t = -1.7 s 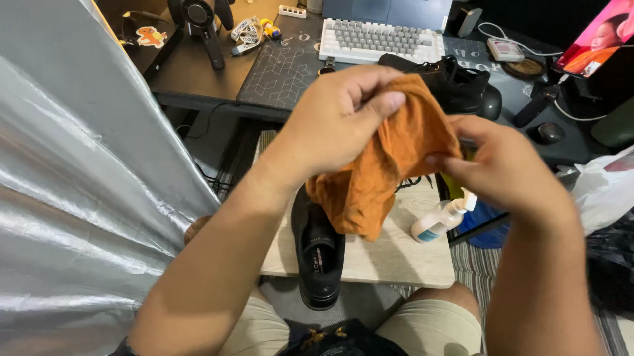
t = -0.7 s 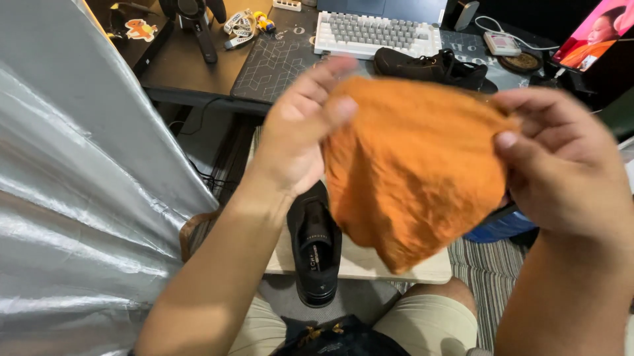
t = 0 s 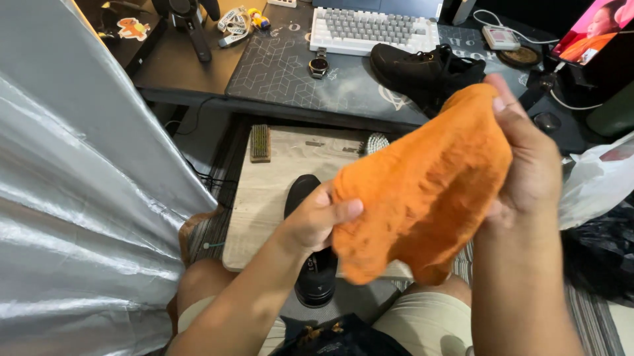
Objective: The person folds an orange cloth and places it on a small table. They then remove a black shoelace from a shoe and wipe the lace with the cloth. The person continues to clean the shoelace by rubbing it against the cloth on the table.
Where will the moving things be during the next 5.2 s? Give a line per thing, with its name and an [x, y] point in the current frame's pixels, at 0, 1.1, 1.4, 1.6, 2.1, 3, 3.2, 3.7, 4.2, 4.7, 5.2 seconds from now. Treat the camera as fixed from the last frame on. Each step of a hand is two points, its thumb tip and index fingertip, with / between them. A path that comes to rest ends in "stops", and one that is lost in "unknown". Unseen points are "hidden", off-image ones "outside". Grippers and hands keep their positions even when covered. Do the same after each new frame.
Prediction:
orange cloth: [426, 190] [373, 215] [370, 207] [374, 209] [406, 228] [395, 201] [386, 187] [368, 202] [376, 205] [355, 189] [329, 143]
left hand: [362, 214]/[386, 192] [347, 187]/[358, 176] [339, 178]/[344, 167] [342, 179]/[332, 159] [344, 214]/[342, 201] [359, 180]/[368, 166] [382, 188]/[384, 165] [353, 181]/[347, 156] [322, 181]/[313, 153] [333, 178]/[325, 157] [271, 213]/[267, 202]
right hand: [501, 105]/[489, 77] [438, 195]/[412, 192] [424, 200]/[414, 204] [437, 202]/[433, 199] [475, 212]/[466, 200] [435, 201]/[438, 178] [377, 245]/[384, 208] [381, 241]/[409, 206] [412, 225]/[395, 199] [388, 189]/[385, 173] [341, 143]/[342, 132]

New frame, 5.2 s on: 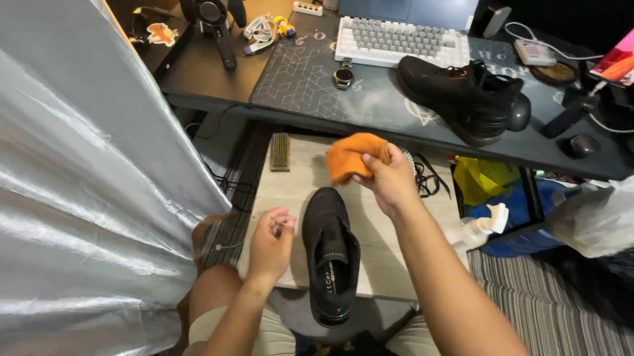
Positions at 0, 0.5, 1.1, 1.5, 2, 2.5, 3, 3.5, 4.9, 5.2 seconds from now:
orange cloth: [355, 156] [337, 169] [317, 157] [322, 155] [329, 155] stops
black shoe without a lace: [330, 253] [330, 253] [330, 253] [330, 253] [330, 253] [332, 255] [319, 222] [290, 208] [286, 220] [284, 220]
white oval scrub brush: [407, 162] [407, 162] [407, 162] [407, 162] [407, 162] [407, 162] [407, 162] [407, 162] [389, 158] [390, 162]
left hand: [291, 222]/[287, 211] [287, 236]/[285, 224] [290, 236]/[288, 225] [289, 236]/[287, 224] [296, 244]/[296, 235] [323, 264]/[302, 235] [292, 226]/[296, 205] [267, 212]/[273, 190] [269, 221]/[268, 205] [268, 222]/[265, 205]
right hand: [366, 154]/[367, 143] [365, 167]/[375, 150] [334, 165]/[325, 160] [334, 168]/[324, 158] [390, 192]/[408, 173] [383, 207]/[401, 181] [349, 278]/[353, 255] [369, 255]/[380, 233] [377, 172]/[405, 152] [351, 172]/[360, 154]

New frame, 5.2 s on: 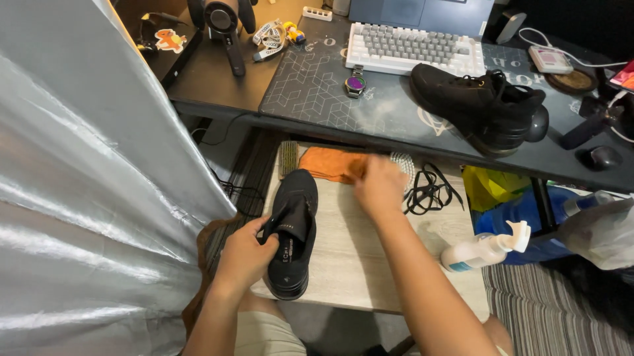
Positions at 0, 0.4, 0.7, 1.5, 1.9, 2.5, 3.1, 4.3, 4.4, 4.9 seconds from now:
orange cloth: [335, 165] [329, 171] [362, 248] [358, 259] [358, 259] [358, 259] [383, 278] [395, 271] [395, 271] [392, 279]
black shoe without a lace: [292, 232] [289, 232] [285, 236] [314, 252] [302, 261] [297, 258] [361, 208] [374, 182] [372, 185] [378, 188]
white oval scrub brush: [402, 171] [402, 171] [402, 171] [381, 166] [318, 157] [314, 164] stops
left hand: [276, 235]/[273, 217] [272, 237]/[273, 220] [262, 240]/[265, 222] [292, 250]/[292, 231] [274, 270]/[276, 245] [271, 270]/[269, 242] [346, 200]/[349, 192] [366, 157]/[371, 148] [364, 159]/[365, 151] [355, 170]/[346, 155]
right hand: [360, 182]/[369, 164] [348, 182]/[344, 176] [388, 244]/[386, 239] [371, 180]/[400, 165] [311, 172]/[334, 154] [316, 157]/[351, 151] [373, 299]/[388, 268] [376, 309]/[387, 274] [378, 308]/[385, 274] [394, 298]/[386, 275]

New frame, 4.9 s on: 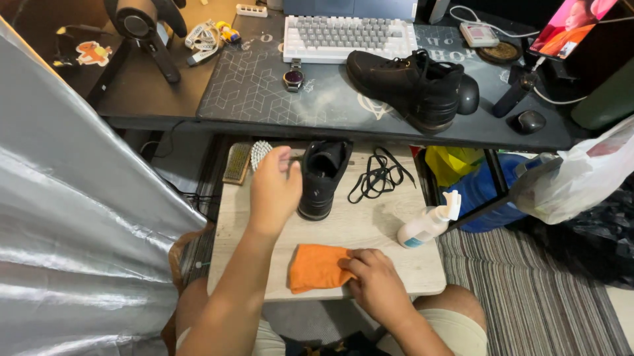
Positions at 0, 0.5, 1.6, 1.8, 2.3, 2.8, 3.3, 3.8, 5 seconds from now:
black shoe without a lace: [323, 178] [321, 169] [345, 164] stops
black shoelace: [379, 176] [375, 172] [346, 234] [341, 235] [167, 243] [221, 321] [283, 333] [334, 269] [375, 218]
white spray bottle: [427, 224] [427, 224] [427, 224] [427, 224] [427, 224] [427, 174] [420, 164] stops
left hand: [297, 164]/[286, 150] [336, 205]/[302, 162] [334, 228]/[354, 204] [328, 243]/[318, 257] [154, 250]/[167, 240] [212, 317]/[224, 304] [286, 327]/[290, 316] [311, 281]/[310, 290] [198, 232]/[208, 237]
right hand: [354, 283]/[343, 262] [350, 207]/[355, 188] [347, 253]/[344, 242] [362, 248]/[357, 242] [461, 232]/[507, 224] [413, 183]/[441, 165] [408, 176]/[436, 153] [378, 273]/[376, 275] [598, 193]/[583, 199]

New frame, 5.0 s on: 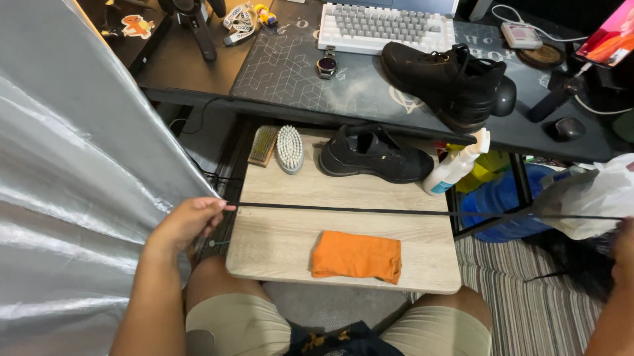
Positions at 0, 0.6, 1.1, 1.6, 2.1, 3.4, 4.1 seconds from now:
orange cloth: [357, 256] [357, 256] [357, 256] [357, 256] [357, 256] [375, 238] [375, 214]
black shoelace: [396, 212] [313, 191] [332, 201] [304, 198] [308, 208] stops
left hand: [223, 203]/[231, 210] [93, 201]/[108, 207] [317, 199]/[319, 202] [210, 191]/[213, 191] [226, 206]/[211, 202] [371, 251]/[364, 229] [379, 228]/[382, 208]
right hand: [633, 214]/[616, 219] [448, 203]/[437, 205] [347, 202]/[344, 213] [385, 205]/[381, 214] [391, 213]/[396, 225] [406, 229]/[410, 227] [394, 219]/[392, 213]

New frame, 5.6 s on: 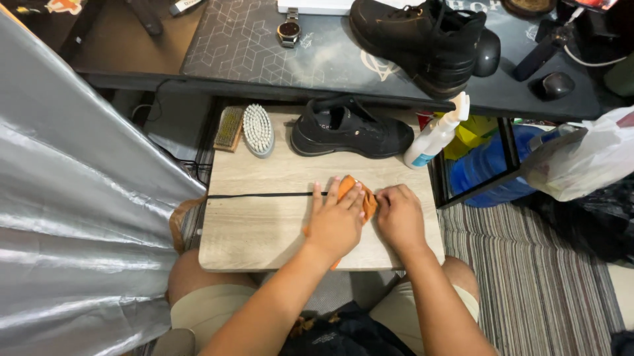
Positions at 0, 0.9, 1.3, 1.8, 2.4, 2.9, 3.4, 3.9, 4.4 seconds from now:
orange cloth: [352, 201] [352, 201] [350, 201] [350, 201] [351, 200] [347, 200] [351, 202] [334, 201] [331, 202]
left hand: [360, 216]/[360, 192] [360, 221]/[365, 199] [360, 221]/[358, 195] [356, 220]/[356, 196] [358, 222]/[357, 195] [359, 222]/[356, 194] [358, 222]/[355, 195] [343, 221]/[339, 195] [336, 222]/[334, 196]
right hand: [382, 198]/[381, 197] [381, 201]/[383, 189] [376, 201]/[376, 198] [379, 201]/[383, 203] [383, 198]/[388, 192] [371, 205]/[377, 205] [399, 208]/[404, 207] [360, 200]/[361, 197] [376, 197]/[377, 196]

